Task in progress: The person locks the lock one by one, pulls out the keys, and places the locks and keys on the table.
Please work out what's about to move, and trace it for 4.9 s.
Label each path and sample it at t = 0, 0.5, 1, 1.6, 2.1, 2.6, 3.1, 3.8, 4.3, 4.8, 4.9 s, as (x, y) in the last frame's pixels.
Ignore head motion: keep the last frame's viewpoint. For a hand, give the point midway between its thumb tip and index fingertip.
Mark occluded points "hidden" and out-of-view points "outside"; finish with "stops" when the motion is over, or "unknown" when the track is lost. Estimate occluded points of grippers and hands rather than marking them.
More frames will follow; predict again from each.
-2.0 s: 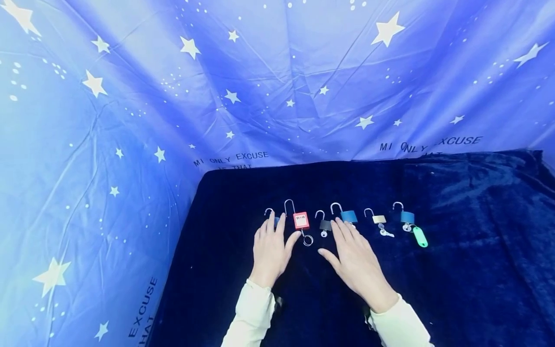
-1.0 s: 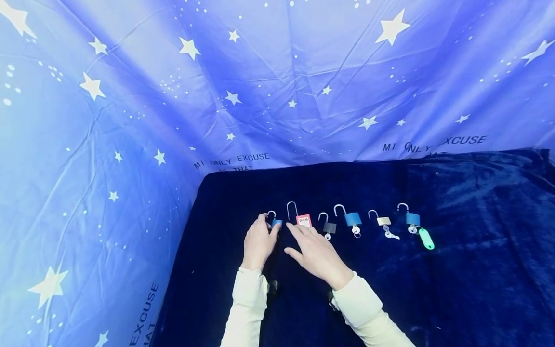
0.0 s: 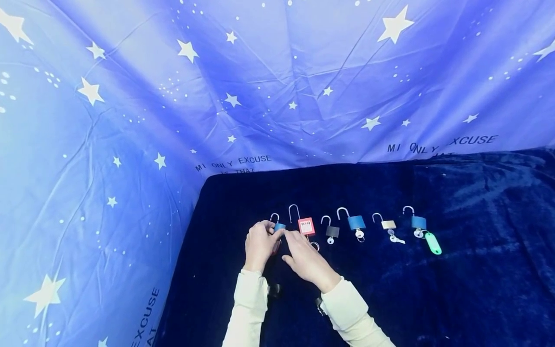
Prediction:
key with red-orange tag: hidden (280, 242) (283, 240) (287, 241) (283, 242) (282, 246) (284, 247) (287, 250) (289, 254) (296, 249) (296, 248)
left hand: (287, 229) (287, 225) (288, 224) (289, 222) (285, 222) (278, 212) (279, 210) (282, 214) (281, 211) stops
right hand: (290, 245) (293, 237) (292, 228) (292, 226) (291, 226) stops

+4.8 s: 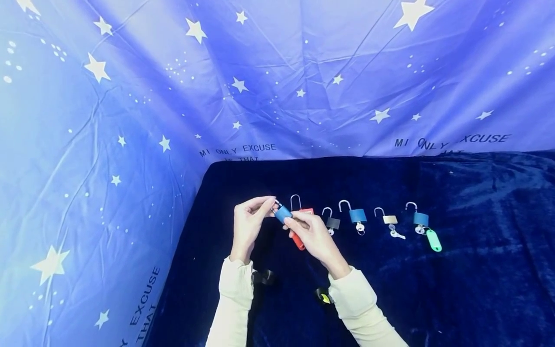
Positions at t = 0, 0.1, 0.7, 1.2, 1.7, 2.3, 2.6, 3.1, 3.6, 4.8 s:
small blue padlock: (283, 213) (283, 213) (287, 213) (287, 212) (285, 212) (284, 209) (279, 207) (276, 208) (275, 208) (266, 204)
key with red-orange tag: (297, 239) (297, 239) (296, 237) (298, 236) (295, 236) (292, 236) (288, 232) (281, 228) (279, 228) (274, 241)
left hand: (282, 199) (282, 199) (288, 200) (290, 200) (289, 201) (289, 209) (285, 205) (283, 206) (280, 203) (273, 201)
right hand: (291, 221) (291, 220) (295, 220) (295, 219) (293, 219) (289, 219) (287, 223) (286, 224) (284, 225) (278, 241)

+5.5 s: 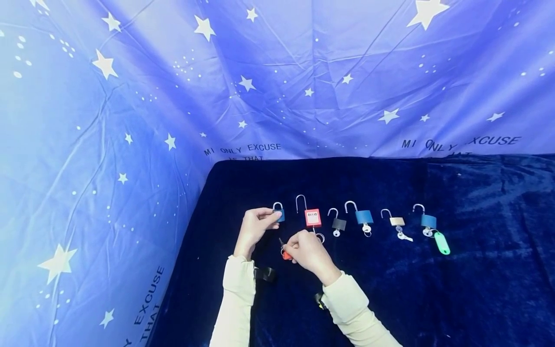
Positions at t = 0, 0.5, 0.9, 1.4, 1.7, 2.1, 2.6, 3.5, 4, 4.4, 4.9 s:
key with red-orange tag: (285, 252) (285, 254) (286, 255) (286, 254) (286, 254) (287, 258) (288, 258) (292, 261) stops
left hand: (287, 213) (288, 218) (289, 218) (289, 217) (288, 216) (285, 214) (279, 214) (282, 212) (296, 208) (303, 211) (310, 215)
right hand: (292, 252) (292, 255) (293, 256) (296, 254) (295, 254) (296, 253) (296, 257) (305, 235) (322, 219) (325, 217) (328, 219)

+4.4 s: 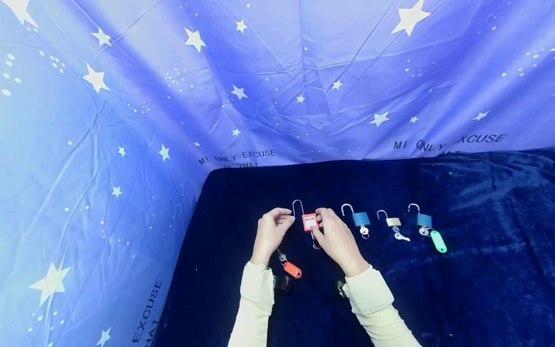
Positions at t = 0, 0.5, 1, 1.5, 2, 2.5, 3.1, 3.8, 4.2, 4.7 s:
left hand: (300, 216) (306, 219) (311, 221) (313, 222) (314, 222) (315, 220) (313, 215) (307, 209) (302, 205) (303, 204)

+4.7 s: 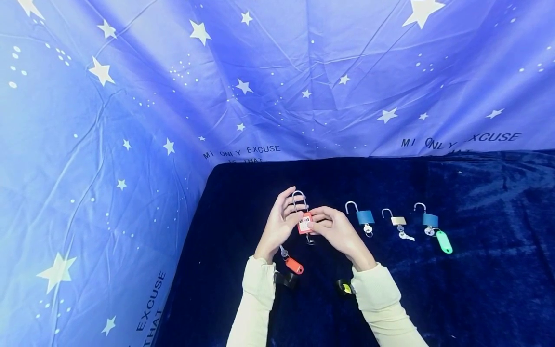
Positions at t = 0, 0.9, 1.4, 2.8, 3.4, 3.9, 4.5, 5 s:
red padlock with white label: (305, 223) (307, 218) (303, 215) (297, 209) (297, 210) (298, 209) (303, 210) (306, 211)
silver key with ring: (310, 239) (312, 236) (310, 231) (304, 225) (303, 225) (304, 224) (310, 226) (311, 226)
right hand: (316, 220) (319, 216) (313, 223) (313, 229) (311, 229) (314, 229) (318, 231) (320, 232)

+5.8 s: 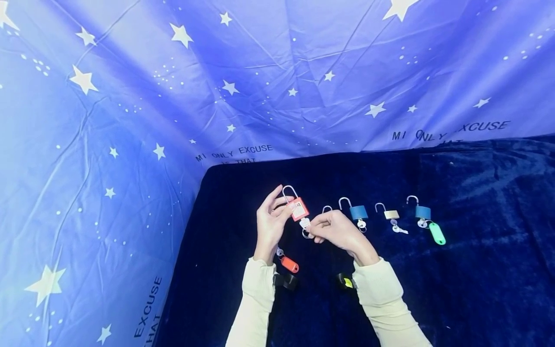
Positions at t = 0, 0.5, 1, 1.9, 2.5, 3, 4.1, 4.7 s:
red padlock with white label: (298, 209) (297, 208) (299, 209) (281, 202) (290, 208) (296, 215) stops
silver key with ring: (305, 225) (304, 223) (306, 224) (309, 228) (307, 236) (306, 244) stops
left hand: (295, 196) (294, 196) (296, 196) (277, 193) (288, 198) (295, 203) (297, 203) (309, 201)
right hand: (317, 232) (315, 231) (313, 229) (318, 234) (319, 243) (315, 246) (322, 239) (337, 216)

